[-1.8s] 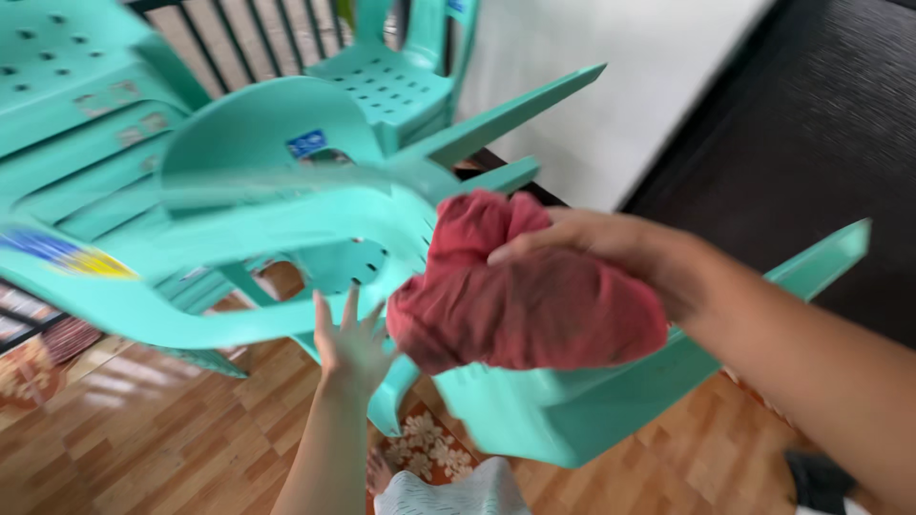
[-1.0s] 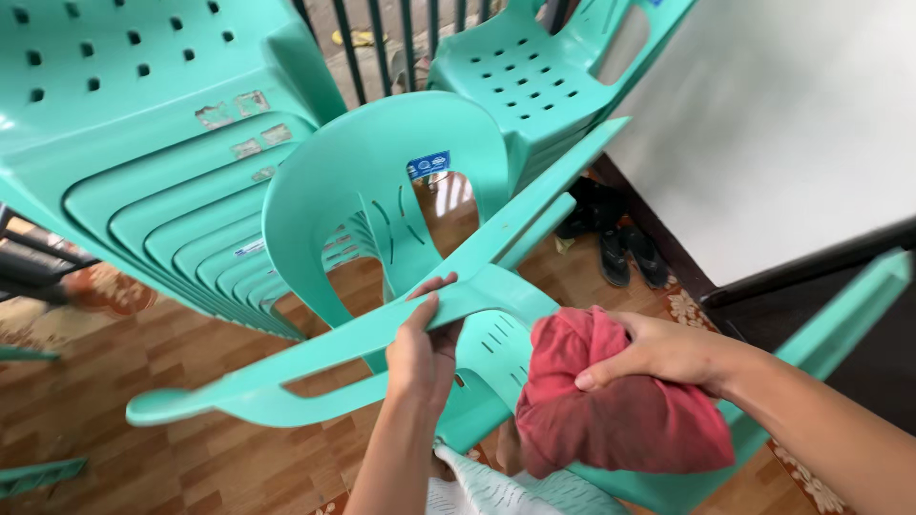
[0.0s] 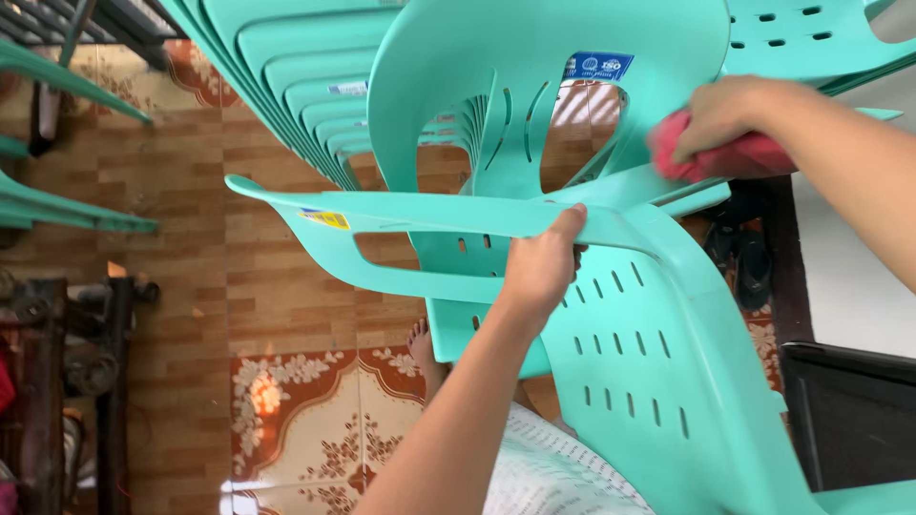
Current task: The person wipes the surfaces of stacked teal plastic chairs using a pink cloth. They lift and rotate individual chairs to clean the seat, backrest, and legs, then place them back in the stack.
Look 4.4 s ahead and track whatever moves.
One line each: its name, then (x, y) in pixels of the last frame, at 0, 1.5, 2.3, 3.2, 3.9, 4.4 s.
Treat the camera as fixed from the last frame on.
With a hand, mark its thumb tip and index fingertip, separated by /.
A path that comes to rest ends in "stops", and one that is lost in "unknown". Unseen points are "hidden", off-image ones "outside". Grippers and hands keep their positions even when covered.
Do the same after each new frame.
teal plastic chair: (587, 272) (529, 278) (502, 298) (582, 334) (615, 310) (634, 309)
pink cloth: (716, 150) (577, 140) (336, 185) (709, 295) outside outside
left hand: (579, 209)/(577, 240) (487, 217)/(489, 231) (288, 199)/(303, 221) (595, 237)/(599, 266) (612, 208)/(617, 247) (730, 364)/(632, 294)
right hand: (676, 174)/(698, 153) (543, 140)/(545, 124) (323, 205)/(310, 147) (684, 335)/(708, 279) outside outside

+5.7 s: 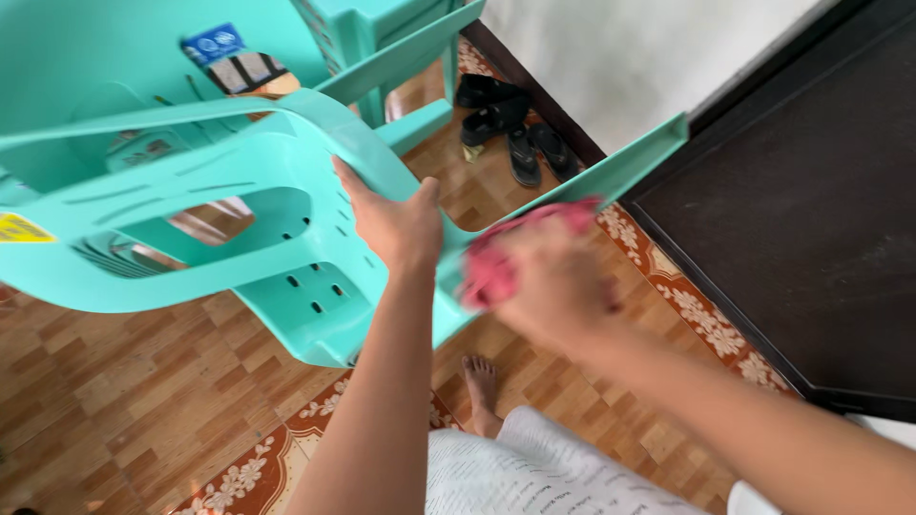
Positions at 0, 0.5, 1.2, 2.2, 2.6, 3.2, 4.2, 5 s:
teal plastic chair: (322, 193) (322, 202) (300, 217) (260, 382) (307, 313) (283, 362) outside outside
pink cloth: (515, 257) (665, 170) (488, 290) (372, 256) (409, 233) (696, 272) (261, 414) (157, 283)
left hand: (428, 182)/(325, 157) (425, 185)/(321, 154) (408, 179)/(314, 177) (381, 396)/(399, 400) (366, 399)/(414, 383) outside/(324, 481) outside (78, 452)/(78, 493)
right hand: (479, 287)/(503, 247) (635, 159)/(652, 145) (451, 281)/(423, 254) (287, 229)/(282, 258) (328, 262)/(274, 256) (436, 360)/(385, 346) (184, 368)/(162, 401) (83, 242)/(102, 250)

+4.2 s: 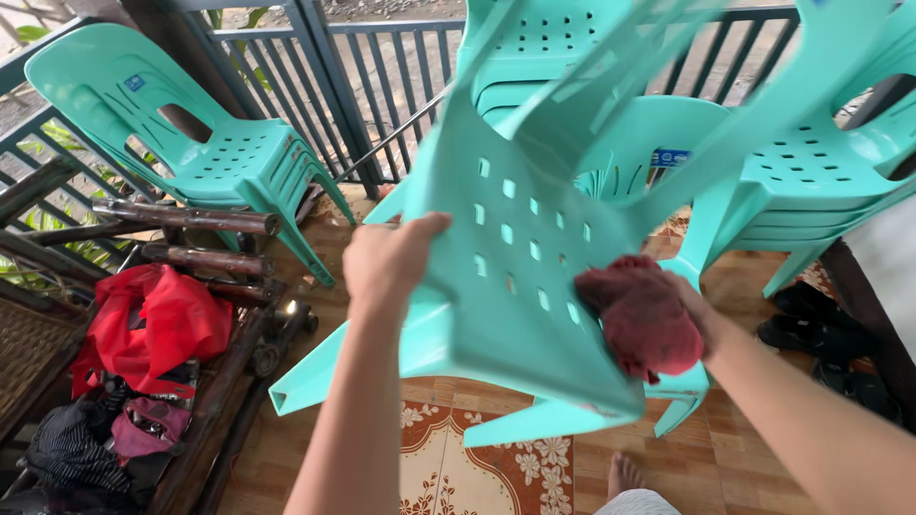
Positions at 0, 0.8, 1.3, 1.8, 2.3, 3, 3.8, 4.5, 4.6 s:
teal plastic chair: (537, 222) (518, 219) (542, 248) (530, 235) (466, 274) (489, 353) (469, 329) (483, 372) (490, 383)
pink cloth: (641, 318) (614, 228) (545, 210) (538, 200) (415, 363) (281, 414) (406, 423) (263, 414) (315, 410)
left hand: (440, 220)/(421, 241) (540, 268)/(513, 287) (518, 232)/(528, 234) (533, 234)/(530, 249) (269, 456)/(296, 440) (273, 432)/(290, 416) (242, 436)/(272, 408) (235, 473)/(286, 408) (235, 471)/(281, 411)
right hand: (634, 266)/(603, 274) (610, 191)/(598, 200) (534, 212)/(538, 186) (519, 208)/(516, 169) (441, 385)/(412, 386) (274, 432)/(258, 432) (430, 436)/(392, 445) (265, 436)/(243, 429) (322, 430)/(293, 429)

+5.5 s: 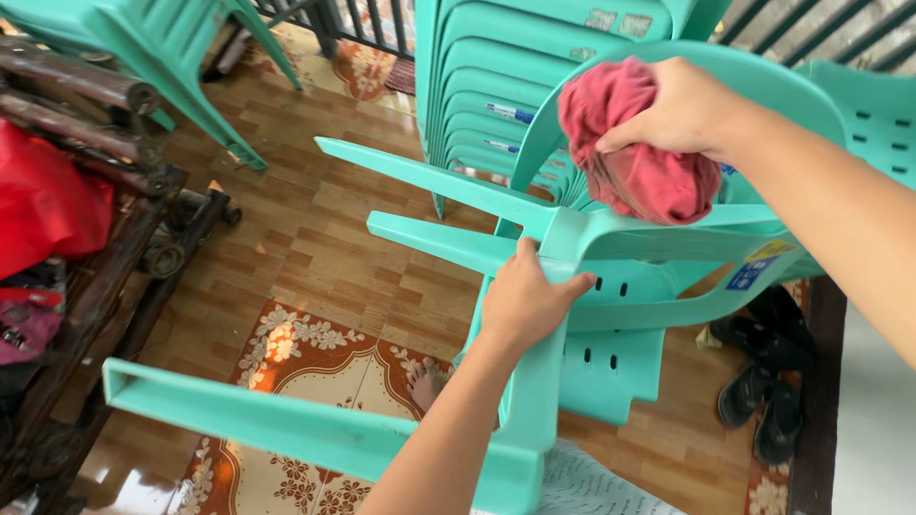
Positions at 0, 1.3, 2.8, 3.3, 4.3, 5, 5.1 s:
teal plastic chair: (558, 265) (626, 303) (612, 263) (623, 265) (532, 388) (598, 300) (603, 291)
pink cloth: (637, 146) (565, 208) (702, 232) outside outside (767, 431) (755, 428)
left hand: (590, 277)/(534, 251) (641, 255)/(588, 272) (595, 224)/(570, 255) (605, 229)/(574, 256) (501, 378)/(490, 412) (576, 332)/(563, 377) (581, 333)/(570, 376)
right hand: (599, 152)/(608, 97) (536, 223)/(532, 213) (694, 239)/(685, 214) (893, 272)/(906, 257) outside/(746, 510) (736, 469)/(722, 413) (725, 460)/(705, 401)

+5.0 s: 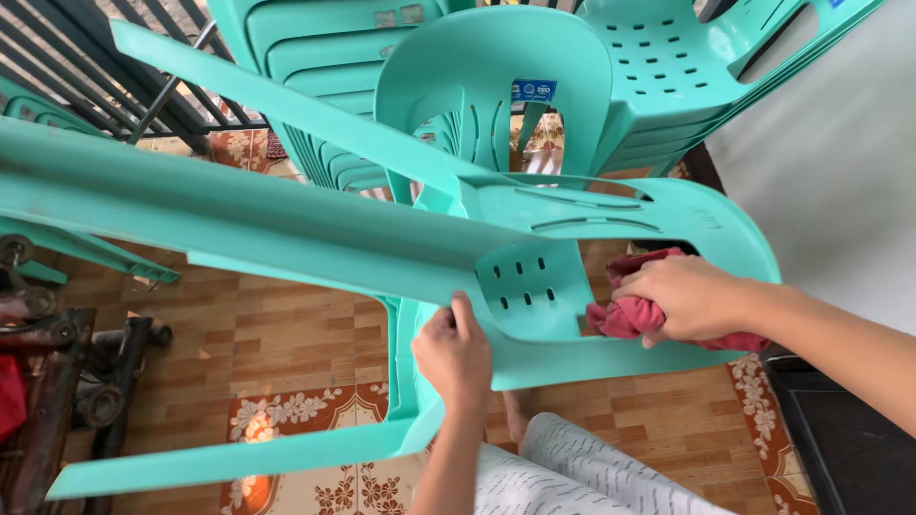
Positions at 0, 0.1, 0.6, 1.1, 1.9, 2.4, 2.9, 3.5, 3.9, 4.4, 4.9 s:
teal plastic chair: (465, 257) (475, 249) (443, 278) (443, 276) (426, 279) (428, 276) (435, 270) (440, 269) (443, 263) (451, 265) (448, 269)
pink cloth: (658, 308) (656, 310) (589, 309) (507, 241) (485, 253) (463, 242) (505, 226) (538, 229) (537, 240) (614, 233) (587, 227)
left hand: (457, 294)/(465, 339) (470, 294)/(478, 336) (432, 308)/(429, 325) (444, 303)/(439, 305) (432, 300)/(435, 308) (433, 297)/(442, 312) (435, 300)/(443, 312) (434, 301)/(437, 307) (436, 294)/(438, 298) (443, 296)/(445, 302) (439, 298)/(437, 302)
right hand: (647, 352)/(621, 310) (643, 349)/(612, 306) (588, 331)/(567, 312) (482, 234)/(492, 211) (464, 257)/(460, 247) (447, 242)/(443, 236) (486, 230)/(475, 224) (527, 227)/(523, 215) (519, 241)/(516, 227) (590, 227)/(595, 214) (574, 225)/(564, 219)

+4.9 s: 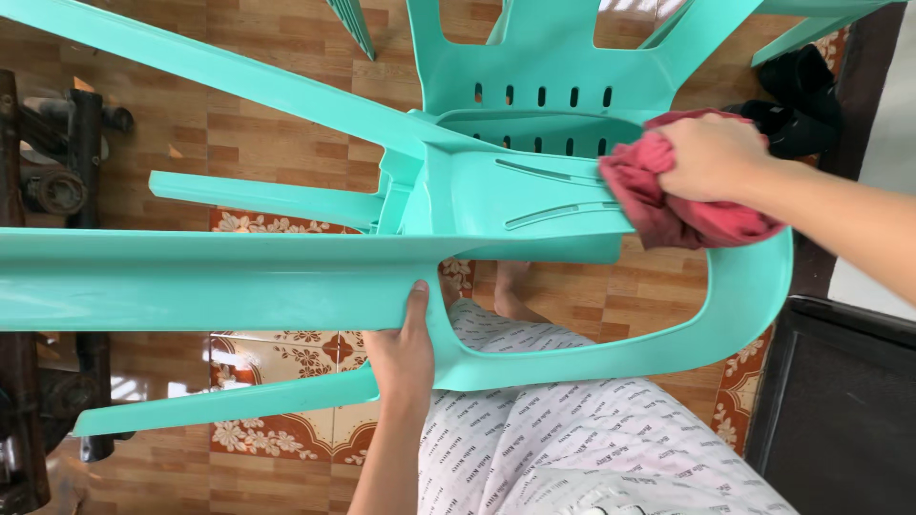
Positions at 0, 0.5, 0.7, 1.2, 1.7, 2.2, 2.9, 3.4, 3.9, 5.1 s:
teal plastic chair: (444, 229) (447, 222) (438, 222) (440, 220) (446, 221) (450, 229) (432, 228) (433, 232) (431, 231) (417, 234)
pink cloth: (684, 186) (566, 176) (711, 193) (534, 150) (733, 191) (719, 150) (725, 196) (739, 223) (725, 322) (663, 192)
left hand: (420, 283)/(417, 275) (420, 278)/(420, 271) (416, 277)/(417, 272) (417, 276)/(414, 268) (416, 278)/(414, 273) (428, 281)/(421, 274) (418, 285)/(409, 277) (413, 288)/(407, 279) (412, 283)/(405, 275) (404, 291)/(398, 280)
right hand: (664, 177)/(651, 157) (566, 157)/(544, 143) (684, 179)/(658, 161) (532, 144)/(529, 132) (710, 179)/(729, 163) (686, 131)/(698, 121) (705, 174)/(712, 161) (705, 206)/(703, 186) (717, 294)/(725, 256) (617, 177)/(623, 147)

